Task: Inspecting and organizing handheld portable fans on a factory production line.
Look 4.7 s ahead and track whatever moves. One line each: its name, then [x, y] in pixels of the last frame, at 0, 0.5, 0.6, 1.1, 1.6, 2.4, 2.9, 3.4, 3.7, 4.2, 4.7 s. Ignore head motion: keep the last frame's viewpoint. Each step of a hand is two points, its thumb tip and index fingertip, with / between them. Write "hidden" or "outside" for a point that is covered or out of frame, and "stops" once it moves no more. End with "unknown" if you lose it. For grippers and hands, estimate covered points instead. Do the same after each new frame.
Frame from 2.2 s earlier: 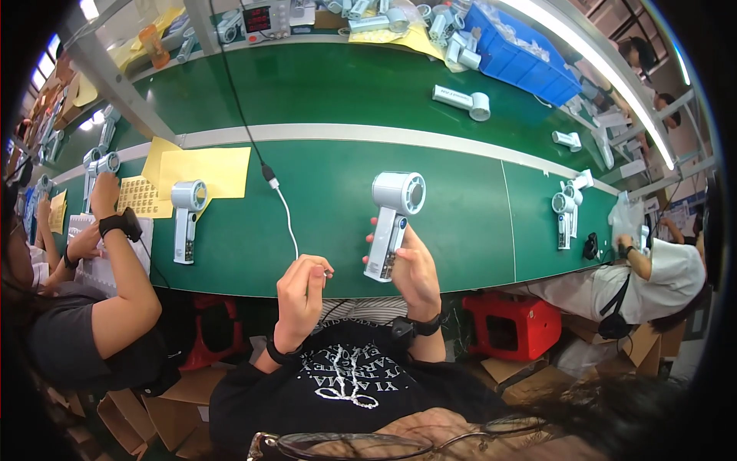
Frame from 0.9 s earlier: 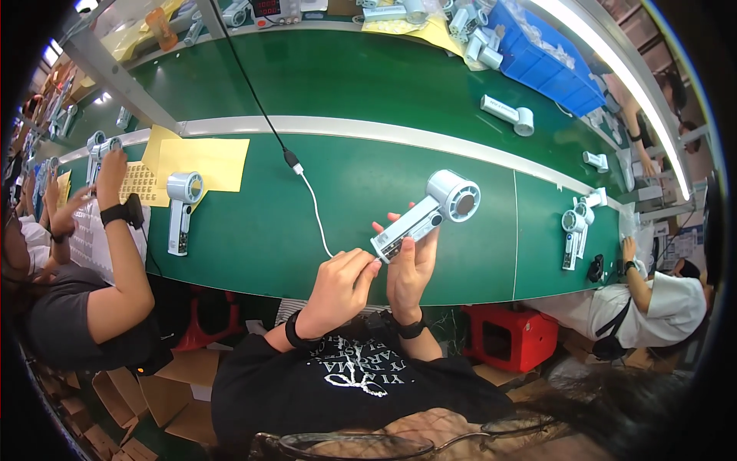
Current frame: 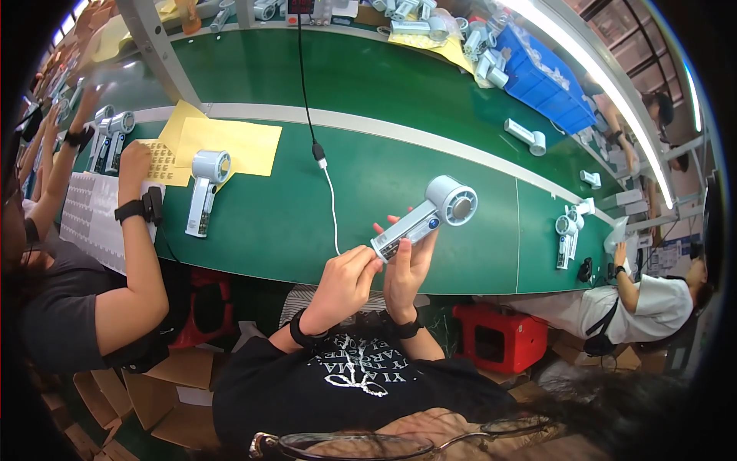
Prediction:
white charging cable: [333, 207] [332, 205] [328, 204] [322, 208] [325, 204] [295, 200] [317, 210] [327, 215] [311, 208] [310, 188] [302, 193]
light blue handheld fan: [426, 216] [425, 236] [422, 241] [415, 273] [416, 274] [510, 249] [455, 243] [426, 256] [447, 246] [438, 102] [433, 98]
left hand: [376, 260]/[375, 262] [368, 265]/[359, 269] [362, 266]/[351, 270] [353, 269]/[339, 276] [354, 258]/[341, 270] [324, 250]/[315, 265] [384, 282]/[356, 277] [402, 296]/[374, 286] [378, 289]/[350, 280] [333, 260]/[313, 261] [302, 245]/[299, 261]
right hand: [405, 237]/[432, 208] [421, 268]/[478, 219] [415, 264]/[484, 225] [415, 306]/[458, 254] [415, 299]/[459, 260] [558, 292]/[568, 238] [483, 235]/[477, 213] [457, 245]/[462, 223] [468, 247]/[509, 221] [448, 89]/[469, 89] [451, 89]/[465, 84]

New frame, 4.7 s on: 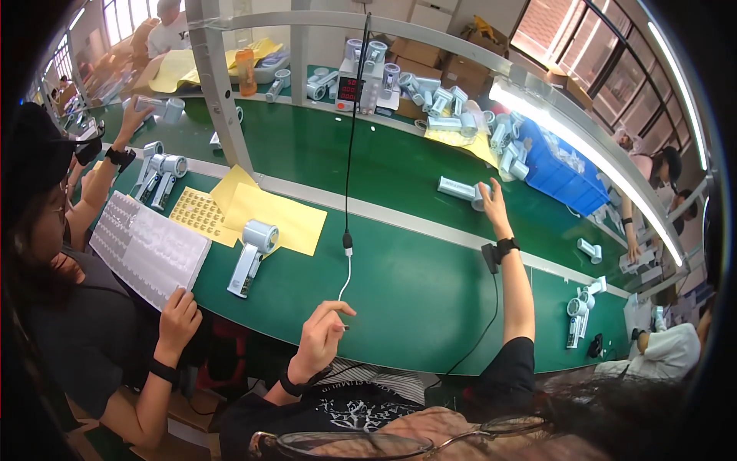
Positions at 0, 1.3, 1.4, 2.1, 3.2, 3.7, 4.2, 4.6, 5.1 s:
white charging cable: [349, 277] [340, 288] [340, 287] [329, 287] [333, 284] [346, 288] [340, 290] stops
light blue handheld fan: [464, 192] [571, 242] stops
light blue handheld fan: hidden [274, 129] [274, 129] [274, 129] [407, 229] [427, 327] [437, 321] [440, 323] [437, 314]
left hand: [344, 321]/[337, 334] [302, 319]/[314, 322] [301, 318]/[313, 321] [279, 309]/[296, 310] [304, 314]/[313, 319] [395, 339]/[391, 334] [385, 338]/[386, 332] [389, 338]/[391, 332] [380, 319]/[379, 319]
right hand: [480, 185]/[493, 179] [582, 393]/[523, 437] [581, 393]/[520, 438] [382, 169]/[381, 152] [413, 230]/[405, 212] [405, 343]/[407, 312] [402, 341]/[402, 310] [401, 341]/[400, 308] [429, 318]/[436, 282]

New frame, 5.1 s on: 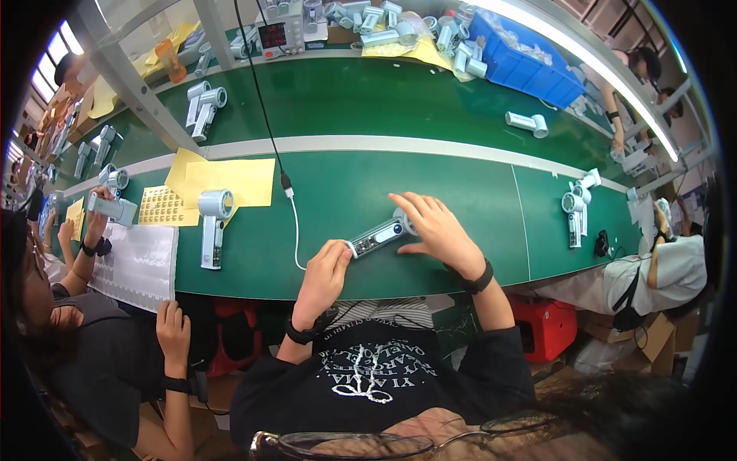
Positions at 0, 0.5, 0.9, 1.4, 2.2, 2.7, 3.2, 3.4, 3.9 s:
light blue handheld fan: [387, 232] [380, 231] [378, 228] [379, 225] [385, 226] [404, 247] [404, 258] [405, 259] [416, 280]
left hand: [347, 251]/[347, 251] [350, 252]/[349, 252] [350, 255]/[349, 255] [349, 257]/[348, 255] [348, 260]/[346, 259] [340, 264]/[344, 273] [337, 269]/[344, 280] [338, 269]/[345, 279] [331, 279]/[336, 289]
right hand: [399, 238]/[393, 197] [405, 247]/[389, 238] [402, 250]/[384, 240] [402, 255]/[383, 241] [408, 247]/[395, 213] [419, 270]/[439, 218] [411, 279]/[447, 232] [412, 280]/[448, 232] [434, 306]/[483, 259]

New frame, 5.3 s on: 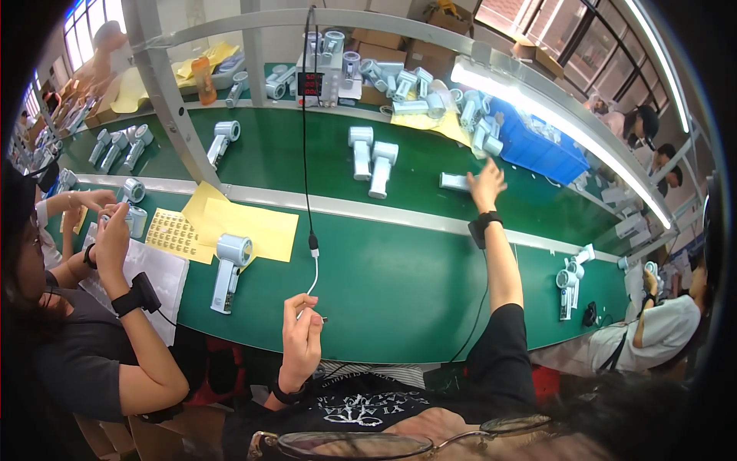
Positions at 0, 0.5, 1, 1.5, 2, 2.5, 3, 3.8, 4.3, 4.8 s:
white charging cable: [316, 277] [316, 277] [316, 276] [314, 287] [330, 302] [330, 300] [332, 301] [331, 295] stops
light blue handheld fan: [463, 182] [561, 211] stops
light blue handheld fan: [360, 150] [374, 150] [370, 245] [363, 265] stops
light blue handheld fan: [382, 167] [395, 171] [386, 282] [387, 313] [431, 335] [430, 340] [437, 319] [434, 310] [430, 319] [425, 336]
left hand: [317, 314]/[319, 319] [311, 316]/[316, 319] [306, 319]/[309, 324] [331, 330]/[330, 335] [377, 342]/[375, 346] [377, 349]/[376, 348] [384, 345]/[383, 343] [379, 335]/[375, 335] [362, 337]/[358, 343] [361, 334]/[363, 343]
right hand: [467, 177]/[485, 161] [383, 169]/[367, 168] [366, 281]/[347, 270] [414, 316]/[393, 284] [458, 328]/[455, 286] [454, 326]/[468, 283] [425, 325]/[461, 279] [413, 322]/[470, 286] [424, 326]/[481, 289] [426, 351]/[464, 310]

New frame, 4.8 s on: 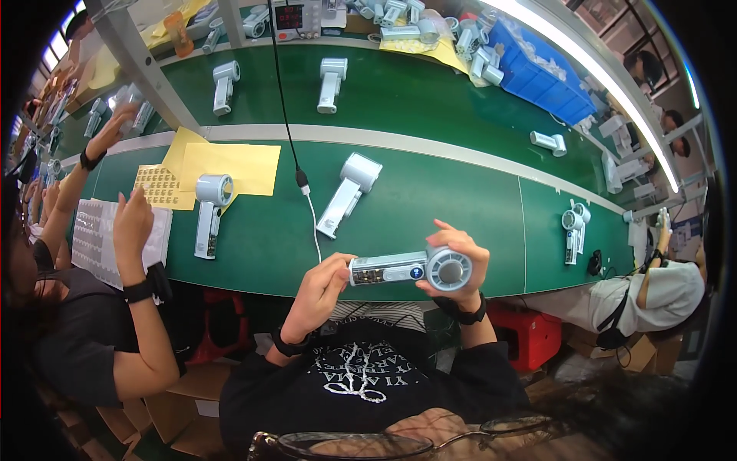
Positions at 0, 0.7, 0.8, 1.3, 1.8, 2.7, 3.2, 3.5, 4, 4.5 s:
white charging cable: [314, 226] [318, 210] [316, 213] [314, 211] [312, 211] [308, 212] [305, 222] [310, 208] [311, 213] [309, 223]
light blue handheld fan: [412, 269] [544, 270] [540, 261] [497, 128] [553, 134] stops
light blue handheld fan: [225, 86] [225, 86] [225, 86] [225, 86] [225, 86] [225, 86] [320, 89] [367, 87] [415, 243] [420, 259]
left hand: [349, 268]/[353, 279] [311, 247]/[324, 255] [312, 249]/[325, 256] [305, 243]/[317, 250] [302, 241]/[312, 249] [295, 244]/[305, 259] [275, 241]/[292, 248] [289, 236]/[298, 238] [359, 255]/[362, 261] [357, 275]/[356, 273]
right hand: [420, 288]/[461, 242] [564, 262]/[565, 200] [546, 235]/[550, 194] [504, 140]/[501, 136] [418, 87]/[404, 71] [396, 136]/[373, 118] [339, 77]/[318, 71] [413, 125]/[407, 83] [454, 270]/[456, 212] [455, 269]/[453, 220]

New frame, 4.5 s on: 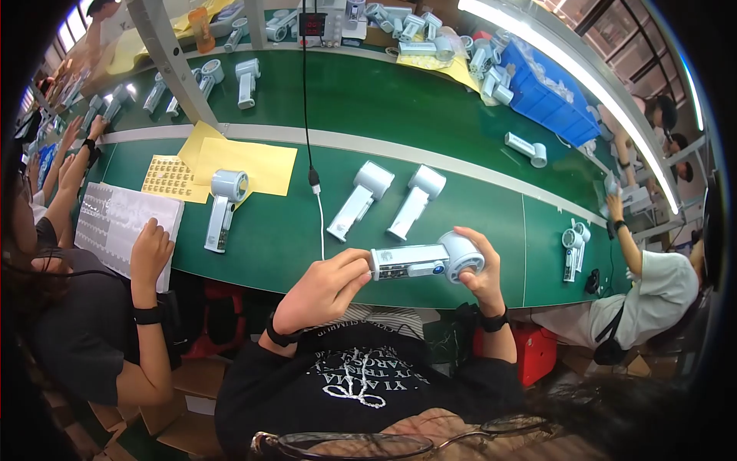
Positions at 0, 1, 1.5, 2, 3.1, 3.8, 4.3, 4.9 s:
light blue handheld fan: [430, 259] [415, 253] [420, 262] [534, 258] [429, 84] stops
light blue handheld fan: [246, 82] [246, 82] [246, 82] [246, 82] [246, 82] [374, 77] [419, 193] [429, 203]
left hand: [365, 277]/[364, 274] [345, 263]/[354, 257] [351, 262]/[357, 264] [311, 248]/[325, 254] [307, 241]/[324, 252] [318, 249]/[334, 256] [385, 253]/[382, 250] [378, 257]/[378, 256]
right hand: [459, 275]/[458, 229] [417, 286]/[448, 220] [415, 290]/[458, 226] [542, 292]/[565, 243] [429, 92]/[448, 82] [383, 104]/[383, 106] [419, 208]/[404, 197] [404, 225]/[423, 206]

